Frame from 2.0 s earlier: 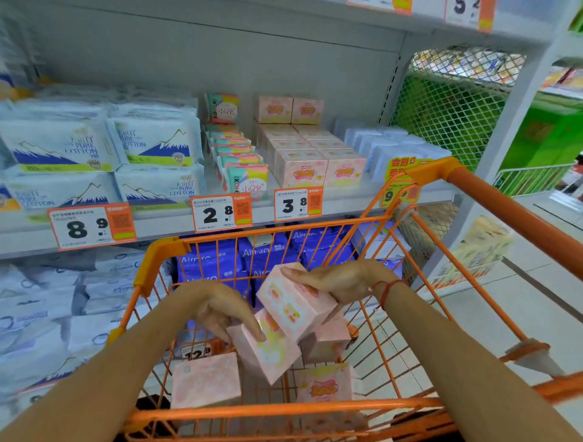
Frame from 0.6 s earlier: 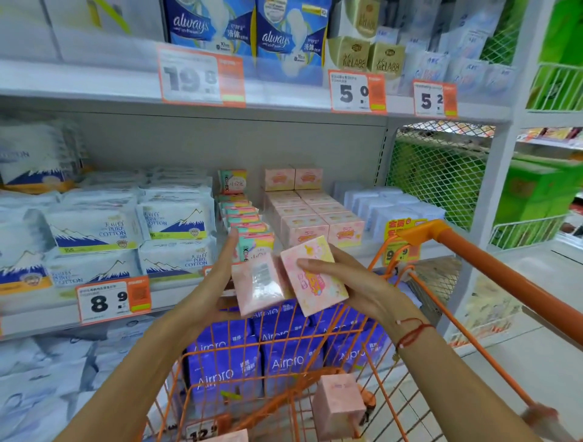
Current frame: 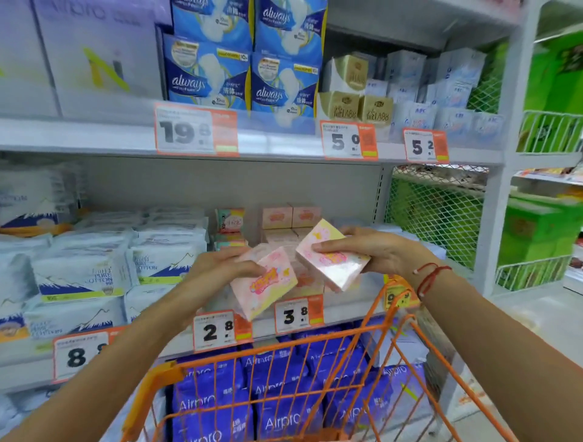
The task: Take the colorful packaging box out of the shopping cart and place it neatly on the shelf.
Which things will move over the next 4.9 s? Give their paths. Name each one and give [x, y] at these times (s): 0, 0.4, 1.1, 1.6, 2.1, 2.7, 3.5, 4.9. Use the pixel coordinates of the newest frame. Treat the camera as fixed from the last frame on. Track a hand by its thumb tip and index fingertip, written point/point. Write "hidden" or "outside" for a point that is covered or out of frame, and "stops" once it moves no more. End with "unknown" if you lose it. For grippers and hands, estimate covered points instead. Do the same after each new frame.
pink packaging box: [264, 281] [273, 227] [283, 227] [287, 223] [286, 223] [283, 220] [286, 225] [289, 223]
pink packaging box: [332, 254] [348, 230] [311, 224] [310, 222] [310, 221] [313, 219] [307, 225] [313, 220]
left hand: [271, 274]/[265, 253] [286, 224]/[271, 197] [280, 222]/[286, 210] [282, 222]/[291, 211] [279, 222]/[289, 209] [273, 215]/[277, 205] [284, 219]/[291, 212] [282, 221]/[290, 211]
right hand: [313, 250]/[320, 251] [333, 237]/[344, 209] [314, 226]/[313, 205] [316, 224]/[308, 209] [318, 225]/[307, 206] [337, 222]/[325, 211] [309, 224]/[300, 204] [313, 224]/[327, 205]

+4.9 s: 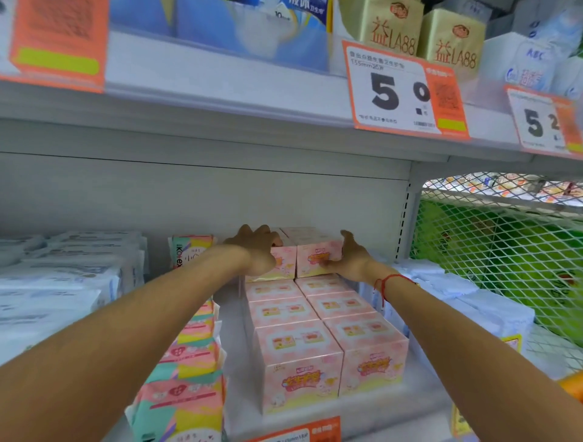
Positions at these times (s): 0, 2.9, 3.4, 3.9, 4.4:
pink packaging box: [281, 258] [272, 247] stops
left hand: [270, 256]/[283, 240] outside outside unknown

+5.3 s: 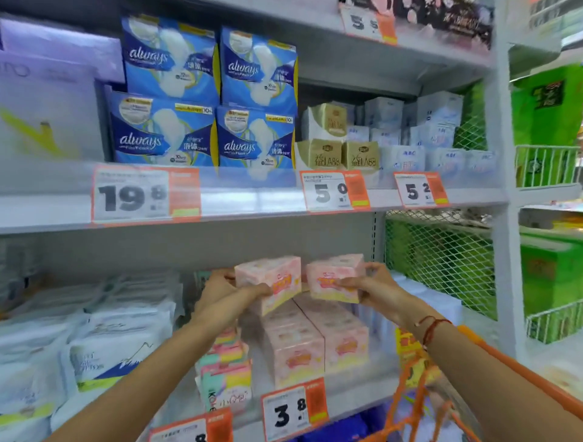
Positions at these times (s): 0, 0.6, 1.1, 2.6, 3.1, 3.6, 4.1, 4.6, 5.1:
pink packaging box: [271, 283] [277, 295] [277, 292] [278, 294] [278, 294] [278, 294] [278, 294] [278, 294] hidden
pink packaging box: [335, 278] [333, 291] [313, 287] [319, 284] stops
pink packaging box: outside outside outside outside outside outside outside [309, 358] [291, 306]
left hand: [281, 292]/[265, 288] [269, 314]/[258, 270] [269, 302]/[272, 273] [292, 438]/[300, 437] outside outside outside [263, 337]/[280, 347] [295, 314]/[263, 284]
right hand: [334, 286]/[354, 268] [337, 294]/[326, 268] [321, 289]/[306, 271] outside outside outside [402, 419]/outside [328, 380]/[332, 360] [302, 349]/[312, 320]

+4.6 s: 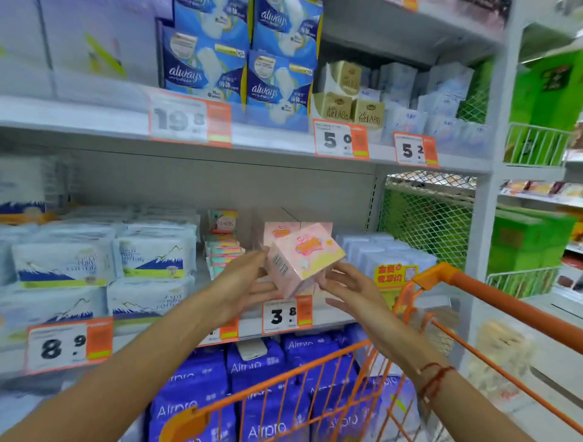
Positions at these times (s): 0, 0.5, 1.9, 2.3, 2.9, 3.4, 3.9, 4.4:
pink packaging box: [319, 226] [319, 226] [319, 226] [319, 226] [319, 226] [319, 226] [317, 231] [310, 236]
pink packaging box: [305, 259] [292, 238] [289, 249] [289, 249] [289, 242] stops
orange shopping cart: [355, 410] [355, 410] outside [426, 401] stops
left hand: [271, 247]/[283, 257] [294, 245]/[270, 221] [342, 365]/[346, 365] [265, 266]/[275, 257] [276, 243]/[276, 220] [283, 235]/[286, 217] [284, 237]/[284, 220] [289, 236]/[282, 219]
right hand: [317, 281]/[322, 267] [297, 272]/[308, 254] [368, 347]/[369, 317] [344, 298]/[340, 293] [303, 247]/[300, 223] [300, 239]/[295, 220] [313, 227]/[308, 206] [312, 233]/[311, 215]

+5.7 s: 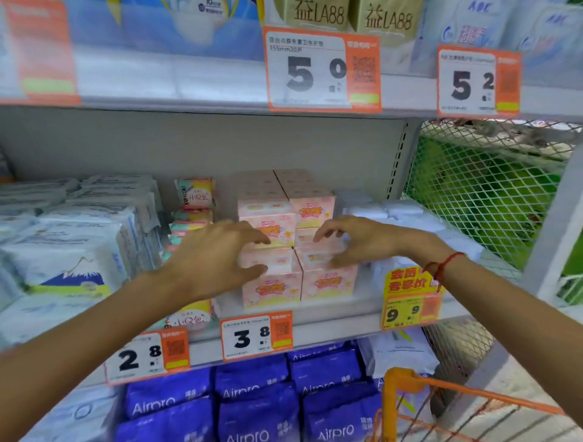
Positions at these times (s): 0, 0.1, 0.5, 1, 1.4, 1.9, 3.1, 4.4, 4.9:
left hand: [272, 260]/[274, 232] [273, 277]/[277, 249] [270, 270]/[276, 250] [254, 267]/[257, 238] [171, 303]/[175, 277] [178, 288]/[180, 269] [183, 189]/[189, 177] [180, 199]/[186, 187] [187, 224]/[188, 209]
right hand: [326, 262]/[315, 242] [327, 277]/[311, 250] [325, 273]/[308, 248] [312, 267]/[307, 232] [195, 305]/[190, 268] [192, 289]/[190, 264] [198, 197]/[206, 194] [200, 212]/[200, 204] [204, 210]/[203, 206]

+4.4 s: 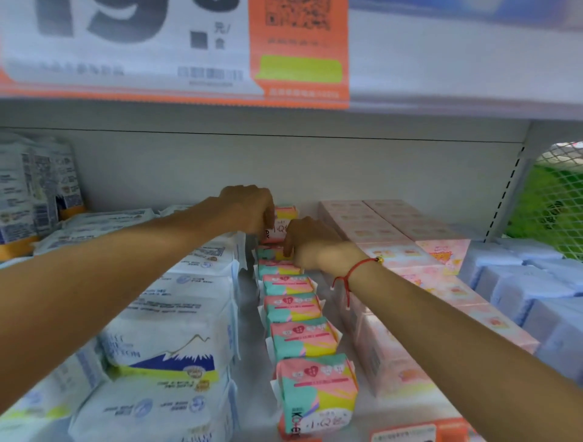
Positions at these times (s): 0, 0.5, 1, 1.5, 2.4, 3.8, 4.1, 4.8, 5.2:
white Pure Cotton pack with mountain print: [169, 337] [169, 337] [169, 337] [169, 337] [169, 337] [187, 300] [187, 303] [190, 300] [175, 313]
left hand: [267, 236]/[271, 221] [276, 267]/[272, 247] [281, 289]/[286, 275] [274, 310]/[286, 291] [295, 396]/[299, 343] [172, 319]/[183, 240] [173, 319]/[186, 245] [162, 315]/[181, 245] [157, 297]/[171, 262]
right hand: [290, 252]/[286, 241] [296, 250]/[291, 243] [306, 273]/[297, 269] [317, 298]/[296, 294] [344, 401]/[311, 340] [196, 304]/[203, 266] [249, 220]/[229, 231] [223, 225]/[202, 247] [184, 295]/[204, 269]

